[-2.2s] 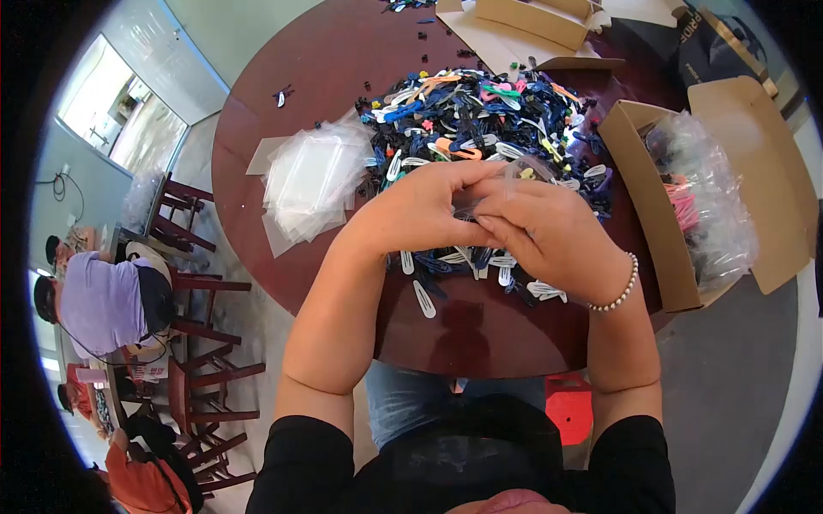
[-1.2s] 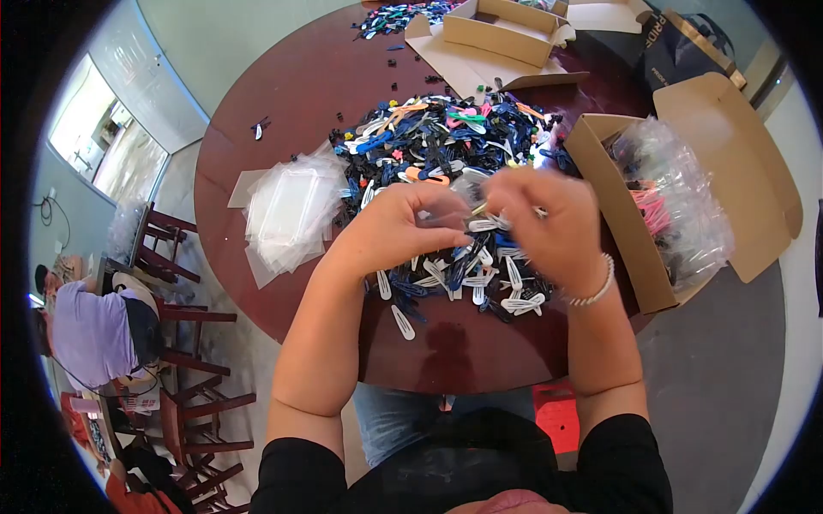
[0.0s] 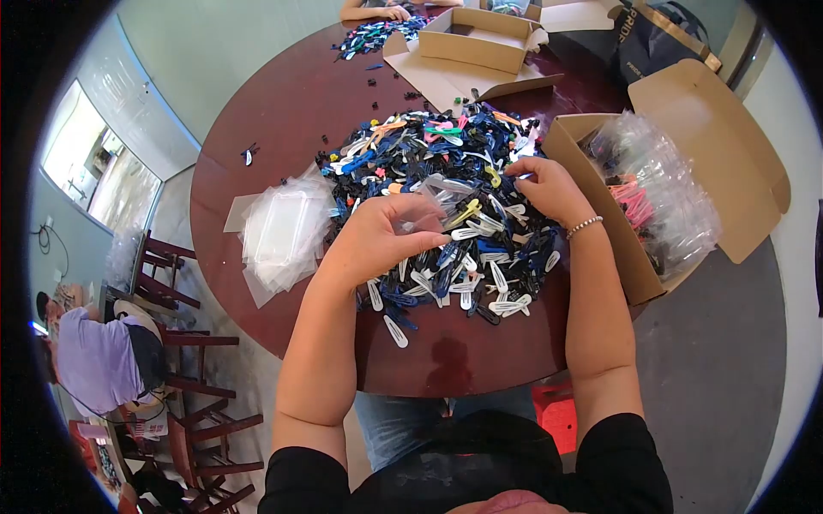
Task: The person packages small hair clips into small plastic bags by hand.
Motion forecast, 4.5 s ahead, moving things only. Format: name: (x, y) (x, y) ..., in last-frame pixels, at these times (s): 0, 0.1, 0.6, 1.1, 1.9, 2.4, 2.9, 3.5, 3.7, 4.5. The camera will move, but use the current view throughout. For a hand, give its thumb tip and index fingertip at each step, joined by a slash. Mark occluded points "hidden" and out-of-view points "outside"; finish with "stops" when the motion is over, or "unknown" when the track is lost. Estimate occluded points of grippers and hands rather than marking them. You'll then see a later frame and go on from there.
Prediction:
small clear plastic bag: (435, 203) (433, 203) (434, 203) (434, 203) (435, 197) (436, 194) (440, 208) (446, 198) (435, 181) (393, 157)
small black hair clips: hidden hidden (525, 187) (507, 184) (504, 180) (468, 183) (461, 214) hidden hidden hidden
left hand: (439, 246)/(440, 221) (439, 244)/(438, 220) (442, 244)/(440, 222) (442, 242)/(440, 220) (435, 233)/(433, 208) (442, 239)/(446, 214) (459, 259)/(468, 231) (464, 261)/(474, 234) (454, 245)/(464, 222) (403, 181)/(425, 175)
right hand: (519, 184)/(509, 174) (518, 182)/(512, 174) (523, 198)/(516, 183) (500, 191)/(502, 189) (506, 172)/(502, 162) (479, 200)/(484, 187) (470, 212)/(456, 206) (458, 202)/(436, 172) (519, 154)/(510, 131) (525, 193)/(520, 185)

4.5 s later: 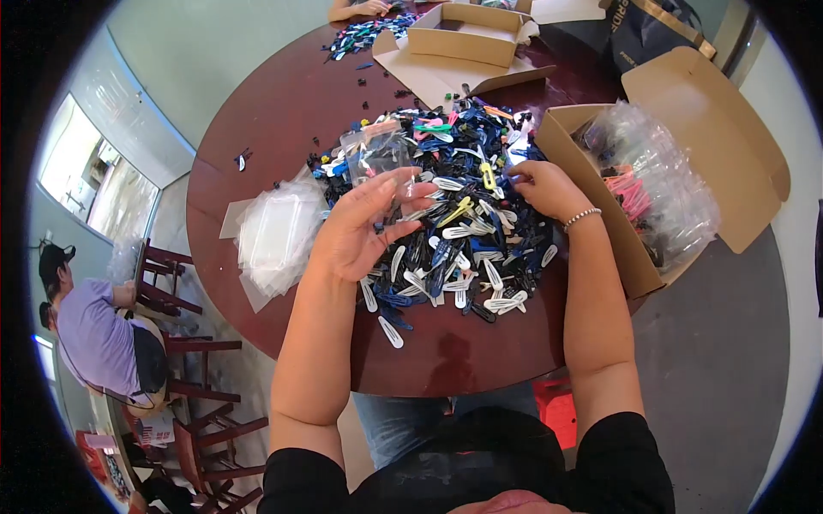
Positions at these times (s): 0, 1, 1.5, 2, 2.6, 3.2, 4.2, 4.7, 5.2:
small clear plastic bag: (379, 157) (386, 162) (391, 161) (396, 163) (396, 164) (395, 164) (425, 195) (451, 176) (579, 117)
dark blue hair clips: (517, 179) (524, 186) (520, 157) (503, 168) (492, 191) (488, 182) (434, 201) (451, 209) (570, 130)
left hand: (389, 181)/(413, 173) (399, 187)/(416, 179) (406, 192)/(422, 184) (408, 195)/(424, 186) unknown
right hand: (518, 188)/(513, 179) (523, 200)/(518, 186) (522, 158)/(521, 155) (502, 170)/(500, 168) (489, 202)/(494, 196) (480, 189)/(482, 182) (455, 195)/(451, 181) (472, 173)/(466, 178) (607, 114)/(599, 107)

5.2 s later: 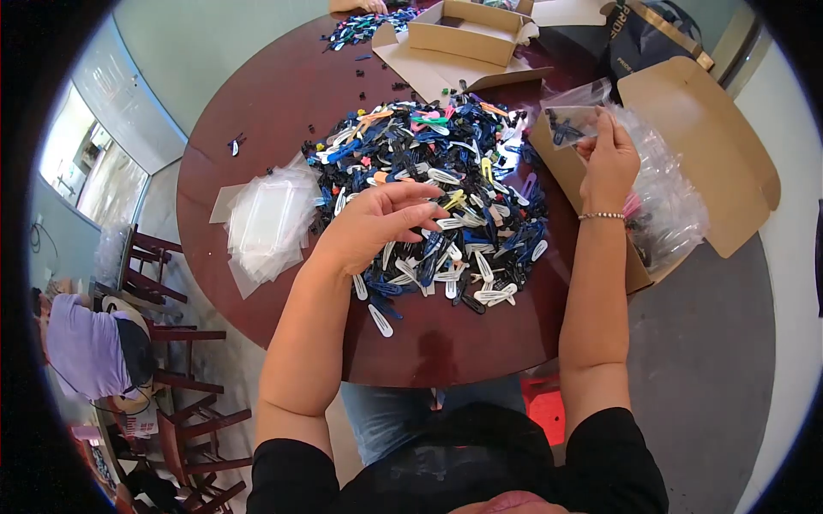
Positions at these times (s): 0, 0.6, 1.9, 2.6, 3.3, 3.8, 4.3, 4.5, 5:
small clear plastic bag: (575, 117) (601, 133) hidden hidden hidden hidden hidden hidden hidden
small clear plastic bag: hidden hidden (295, 212) (389, 160) (367, 149) (388, 142) (394, 140) (434, 126) (423, 146)
left hand: (429, 205)/(438, 194) (407, 185)/(419, 178) (391, 189)/(382, 196) (383, 160)/(392, 150) (364, 154)/(374, 164) (382, 161)/(398, 160) (396, 170)/(405, 163) (394, 170)/(401, 150) (391, 167)/(401, 160)
right hand: (603, 115)/(595, 108) (607, 120)/(619, 112) (329, 212)/(329, 203) (430, 183)/(434, 178) (412, 198)/(405, 185) (430, 178)/(423, 166) (434, 173)/(427, 168) (466, 152)/(467, 149) (452, 157)/(436, 150)

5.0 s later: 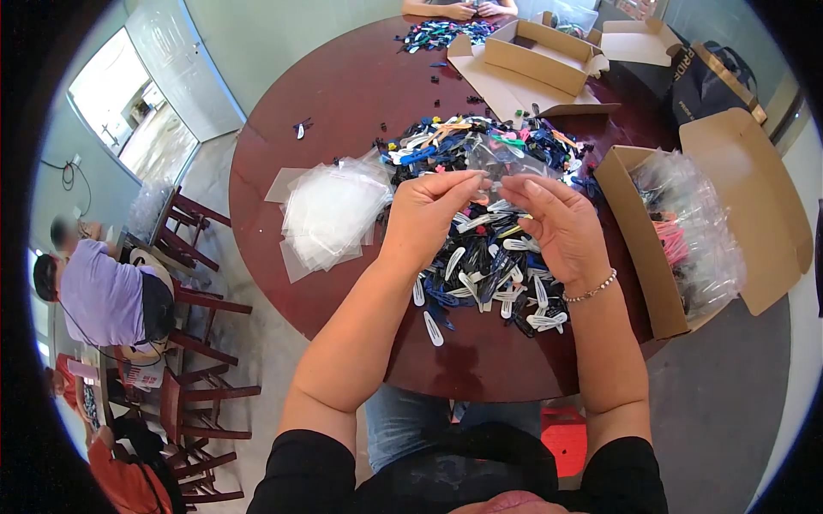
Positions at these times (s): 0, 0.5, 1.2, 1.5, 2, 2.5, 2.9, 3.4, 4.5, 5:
small clear plastic bag: (509, 167) (504, 171) (485, 235) (521, 228) (494, 200) (497, 200) (500, 201) (500, 208) (494, 200) (492, 200)
purple snap hair clip: (588, 221) (588, 221) (588, 221) (588, 221) (588, 221) (588, 221) hidden hidden (565, 211) (545, 222)
left hand: (476, 182)/(485, 176) (467, 174)/(476, 167) (497, 268)/(520, 220) (499, 265)/(515, 235) (498, 236)/(495, 214) (496, 235)/(493, 213) (498, 238)/(494, 216) (499, 242)/(497, 221) (497, 233)/(492, 215) (494, 230)/(492, 213)
right hand: (536, 184)/(520, 174) (545, 182)/(527, 170) (493, 251)/(488, 244) (485, 257)/(482, 244) (607, 194)/(600, 186) (616, 230)/(613, 221) (585, 239)/(587, 223) (592, 225)/(589, 213) (570, 186)/(567, 185) (550, 199)/(547, 195)

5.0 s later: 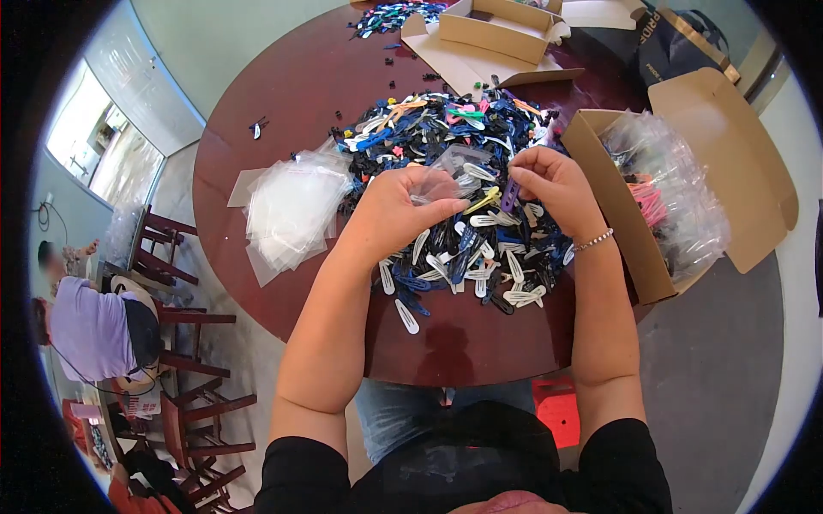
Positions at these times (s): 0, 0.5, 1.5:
small clear plastic bag: (451, 176) (454, 177) (467, 194)
left hand: (457, 207)/(453, 189) (458, 208)/(451, 192) (471, 238)/(475, 212)
right hand: (514, 169)/(511, 165) (500, 202)/(502, 188) (511, 189)/(510, 159)

